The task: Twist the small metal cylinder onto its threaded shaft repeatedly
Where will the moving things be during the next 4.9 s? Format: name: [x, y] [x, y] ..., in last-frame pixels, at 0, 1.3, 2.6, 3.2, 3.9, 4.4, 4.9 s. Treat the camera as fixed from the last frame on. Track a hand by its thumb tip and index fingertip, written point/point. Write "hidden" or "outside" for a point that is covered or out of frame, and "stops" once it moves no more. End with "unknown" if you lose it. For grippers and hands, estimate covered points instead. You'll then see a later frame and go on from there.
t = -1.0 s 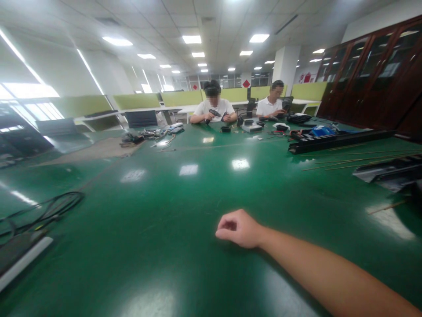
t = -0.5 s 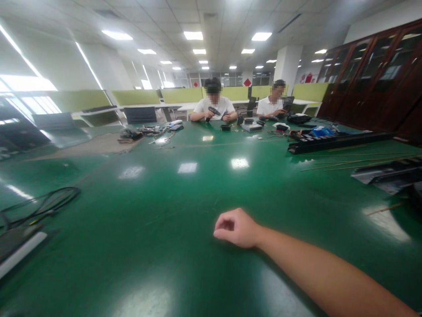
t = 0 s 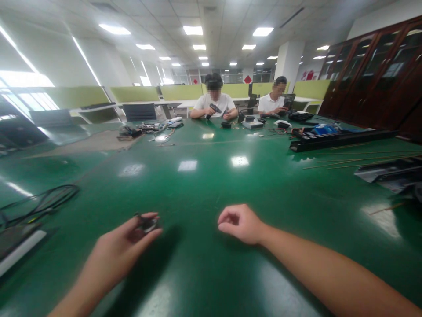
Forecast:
right hand: [220, 228]/[220, 226] [232, 219]/[226, 206] [231, 220]/[226, 204] [231, 217]/[229, 207] [227, 213]/[225, 210] stops

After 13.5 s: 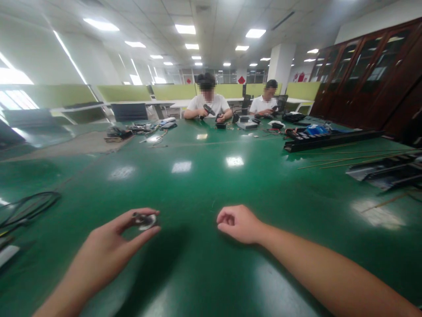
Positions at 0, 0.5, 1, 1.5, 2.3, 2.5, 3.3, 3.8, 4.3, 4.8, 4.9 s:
right hand: [221, 227]/[220, 226] [221, 226]/[219, 223] [222, 228]/[219, 224] [223, 228]/[218, 222] [223, 227]/[217, 213] [223, 226]/[219, 207] [224, 222]/[220, 217] [222, 224]/[219, 221] stops

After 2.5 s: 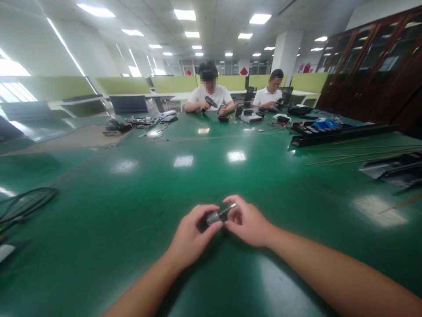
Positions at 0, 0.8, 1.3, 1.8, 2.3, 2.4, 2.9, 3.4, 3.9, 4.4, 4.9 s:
right hand: [227, 225]/[223, 206] [228, 221]/[225, 216] [227, 224]/[224, 220] [227, 224]/[225, 221] [227, 223]/[226, 221] [227, 223]/[226, 221] [228, 222]/[227, 220] [228, 221]/[228, 219] [228, 221]/[228, 218] [226, 220]/[228, 216] [227, 217]/[229, 215]

